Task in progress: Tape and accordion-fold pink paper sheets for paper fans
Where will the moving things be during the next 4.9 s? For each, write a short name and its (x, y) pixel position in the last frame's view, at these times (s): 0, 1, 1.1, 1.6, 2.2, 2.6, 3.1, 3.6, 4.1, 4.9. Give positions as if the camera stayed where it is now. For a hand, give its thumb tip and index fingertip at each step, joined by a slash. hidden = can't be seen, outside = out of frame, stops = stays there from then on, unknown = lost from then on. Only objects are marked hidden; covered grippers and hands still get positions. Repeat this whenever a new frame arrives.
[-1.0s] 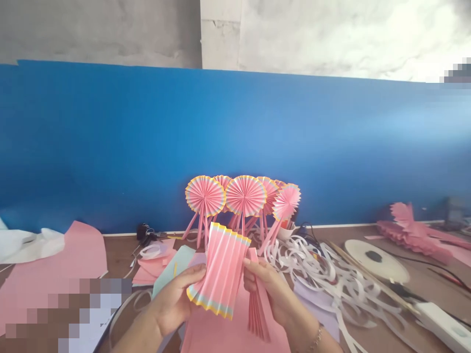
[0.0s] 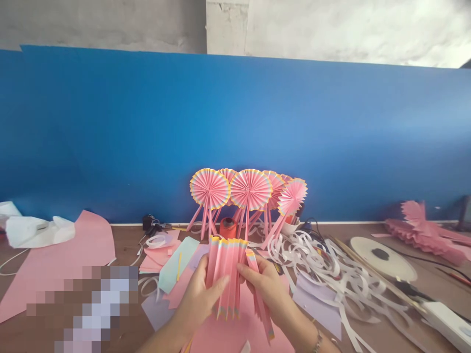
pleated pink paper with striped edges: (226, 278) (222, 287) (220, 287) (217, 285) (227, 285) (221, 289) (223, 285) (223, 280) (226, 296) (231, 300)
second pleated pink paper with striped edges: (260, 294) (258, 301) (260, 301) (242, 302) (241, 306) (232, 309) (226, 314) (230, 315) (233, 309) (233, 305)
left hand: (228, 270)/(226, 256) (234, 275)/(237, 273) (232, 275)/(235, 272) (224, 264)/(229, 270) (240, 294)/(246, 285) (240, 285)/(243, 288) (238, 286)/(242, 294) (231, 273)/(237, 283) (242, 295)/(241, 292) (237, 289)/(238, 308)
right hand: (237, 263)/(243, 274) (232, 272)/(230, 279) (233, 269)/(231, 273) (236, 275)/(235, 280) (235, 270)/(239, 272) (235, 273)/(240, 275) (237, 275)/(241, 282) (234, 280)/(234, 277) (235, 271)/(238, 266) (238, 271)/(243, 271)

